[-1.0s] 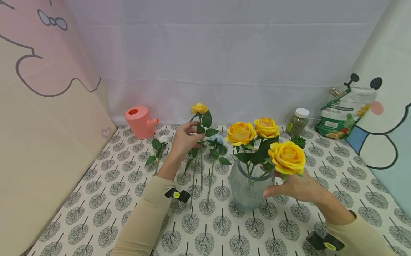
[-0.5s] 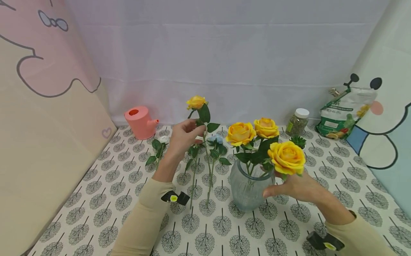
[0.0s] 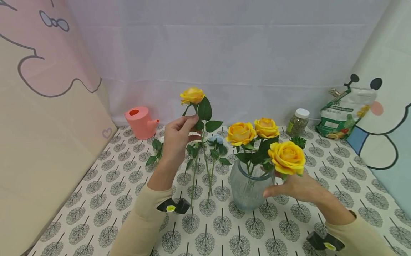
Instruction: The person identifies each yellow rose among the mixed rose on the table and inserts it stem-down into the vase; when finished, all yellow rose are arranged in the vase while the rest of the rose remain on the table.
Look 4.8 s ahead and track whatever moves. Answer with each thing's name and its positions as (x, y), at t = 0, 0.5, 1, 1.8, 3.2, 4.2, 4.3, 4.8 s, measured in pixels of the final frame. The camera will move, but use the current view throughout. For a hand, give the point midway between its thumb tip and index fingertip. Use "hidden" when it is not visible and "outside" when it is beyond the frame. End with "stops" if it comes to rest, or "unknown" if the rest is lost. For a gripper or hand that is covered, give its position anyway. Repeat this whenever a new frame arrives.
yellow rose: (200, 122) (192, 122) (165, 122) (177, 125) (218, 131) (226, 129) (227, 129) (235, 135)
left hand: (198, 117) (187, 120) (158, 121) (174, 127) (212, 132) (226, 136) (227, 137) (236, 144)

